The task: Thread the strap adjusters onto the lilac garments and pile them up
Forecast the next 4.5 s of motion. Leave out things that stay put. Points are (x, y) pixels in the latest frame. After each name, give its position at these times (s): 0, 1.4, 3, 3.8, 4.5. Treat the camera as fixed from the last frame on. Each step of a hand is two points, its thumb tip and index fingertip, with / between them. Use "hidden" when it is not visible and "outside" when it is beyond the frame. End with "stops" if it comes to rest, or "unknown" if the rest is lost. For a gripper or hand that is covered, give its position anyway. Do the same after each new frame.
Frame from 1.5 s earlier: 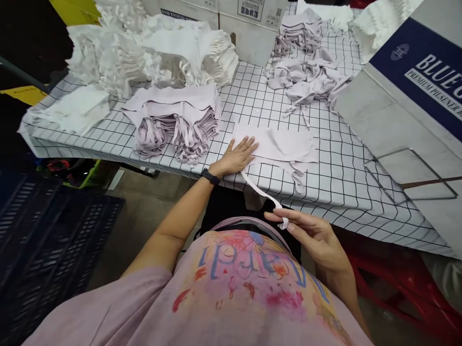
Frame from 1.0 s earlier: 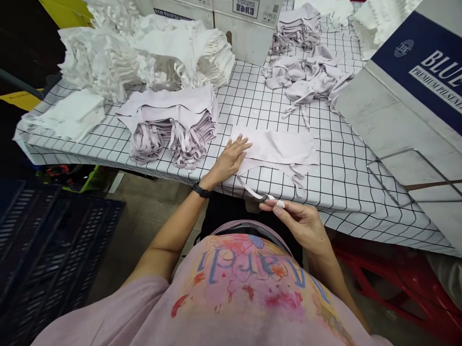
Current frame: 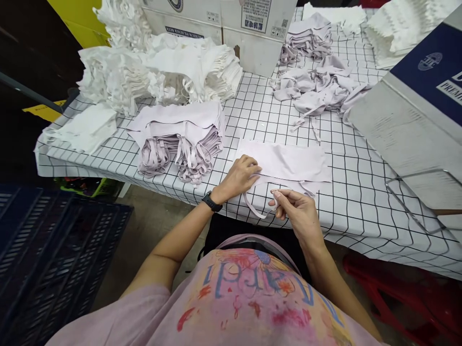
lilac strappy garment: (284, 164) (287, 166) (281, 162) (299, 140) (300, 124)
left hand: (259, 175)/(262, 172) (269, 173)/(264, 181) (245, 146)/(242, 148) (236, 114)/(239, 106) (221, 83)/(226, 73)
right hand: (273, 191)/(270, 193) (271, 175)/(274, 184) (329, 143)/(332, 147) (386, 130)/(380, 124) (419, 102)/(410, 90)

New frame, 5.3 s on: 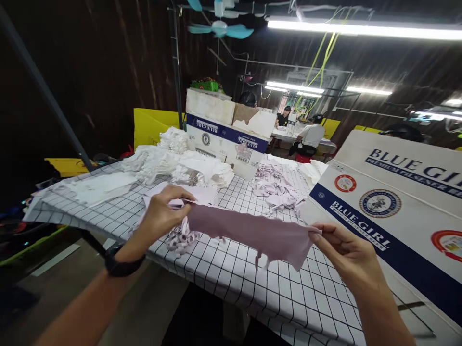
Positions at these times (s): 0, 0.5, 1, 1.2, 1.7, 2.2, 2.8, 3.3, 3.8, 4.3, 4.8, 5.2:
lilac strappy garment: (249, 234) (185, 205) (191, 198) (192, 198) (193, 199) (188, 194) stops
lilac strappy garment: hidden hidden hidden hidden hidden hidden (284, 198) (294, 212) (277, 230) (272, 250) (268, 244) (264, 241)
left hand: (191, 201)/(196, 199) (141, 177)/(136, 170) (161, 183)/(165, 180) (165, 182)/(168, 178) (172, 192)/(173, 196) (187, 192)/(189, 193) (276, 216)/(281, 209) (288, 226)/(285, 226) (266, 239)/(256, 240) (255, 216)/(247, 224) (257, 209)/(248, 216) (261, 211)/(254, 219)
right hand: (311, 234)/(310, 227) (220, 189)/(224, 190) (216, 189)/(217, 190) (216, 189)/(217, 188) (209, 198)/(208, 200) (256, 228)/(252, 226) (284, 236)/(279, 233) (290, 234)/(292, 224) (281, 244)/(278, 245) (290, 234)/(287, 237) (293, 238)/(291, 234) (273, 256)/(264, 262)

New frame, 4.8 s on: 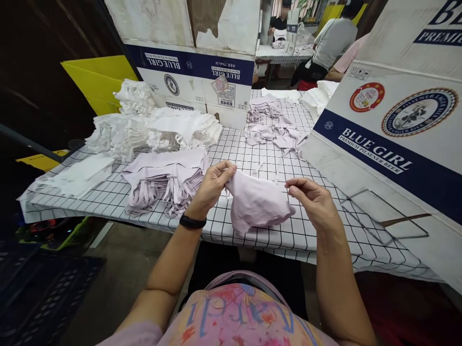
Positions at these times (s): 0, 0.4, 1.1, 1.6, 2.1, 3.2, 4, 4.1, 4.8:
lilac strappy garment: (258, 202) (253, 199) (268, 189) (274, 181) (273, 177) (272, 195) (273, 180) (265, 180) (244, 177)
left hand: (240, 166)/(233, 175) (245, 167)/(240, 178) (241, 155)/(236, 162) (245, 161)/(242, 157) (277, 190)/(274, 178) (253, 167)/(259, 178) (242, 165)/(243, 165) (237, 161)/(237, 161) (239, 148)/(238, 149)
right hand: (289, 187)/(286, 183) (267, 208)/(260, 213) (301, 178)/(303, 174) (304, 166)/(298, 154) (289, 174)/(290, 154) (297, 183)/(295, 192) (332, 156)/(329, 148) (339, 154)/(336, 146) (282, 181)/(281, 177)

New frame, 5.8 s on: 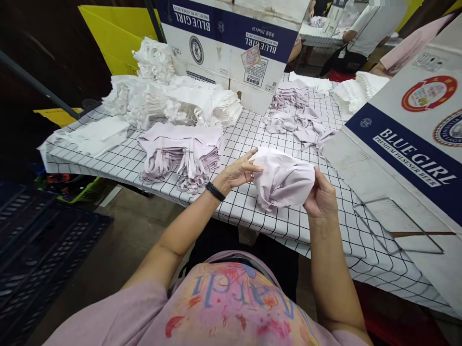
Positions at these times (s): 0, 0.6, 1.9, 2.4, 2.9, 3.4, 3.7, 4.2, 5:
lilac strappy garment: (283, 179) (292, 181) (278, 181) (270, 181) (291, 195) (305, 198) (305, 196) (276, 207) (284, 215)
left hand: (264, 170)/(262, 148) (264, 165)/(264, 164) (256, 150)/(251, 151) (243, 145)/(245, 144) (263, 182)/(252, 193) (306, 173)/(298, 184) (288, 172)/(273, 171) (245, 213)/(246, 219) (261, 203)/(258, 206)
right hand: (313, 165)/(307, 169) (334, 165)/(327, 169) (301, 178)/(294, 185) (298, 191)/(293, 188) (318, 176)/(316, 182) (328, 173)/(330, 181) (336, 172)/(334, 179) (297, 230)/(294, 230) (310, 227)/(311, 231)

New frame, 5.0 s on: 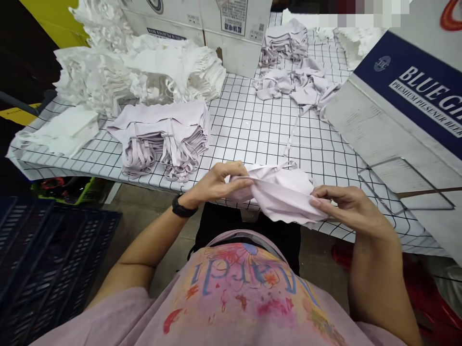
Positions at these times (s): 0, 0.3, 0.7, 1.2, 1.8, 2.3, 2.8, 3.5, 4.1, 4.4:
lilac strappy garment: (282, 193) (283, 191) (295, 168) (285, 160) (266, 169) (255, 167) (280, 167) (243, 121) (245, 122) (244, 128)
left hand: (254, 183)/(251, 187) (232, 145)/(230, 155) (230, 131)/(226, 147) (221, 120)/(211, 138) (243, 169)/(243, 160) (287, 170)/(290, 169) (310, 115)/(316, 121) (256, 20)/(253, 24) (248, 33)/(260, 30) (247, 31)/(264, 25)
right hand: (310, 202)/(311, 206) (348, 176)/(348, 180) (378, 138)/(369, 152) (371, 113)/(366, 134) (287, 176)/(289, 166) (296, 171)/(292, 171) (298, 161)/(310, 147) (303, 137)/(299, 131) (230, 139)/(242, 125) (247, 128)/(247, 133)

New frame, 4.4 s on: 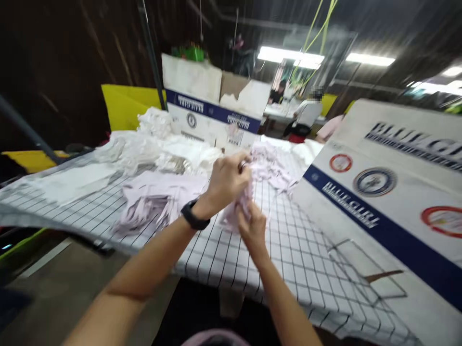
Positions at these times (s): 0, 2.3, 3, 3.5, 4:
lilac strappy garment: (240, 204) (296, 186) (268, 233) (259, 248) (257, 233)
left hand: (245, 164)/(252, 163) (222, 137)/(235, 131) unknown

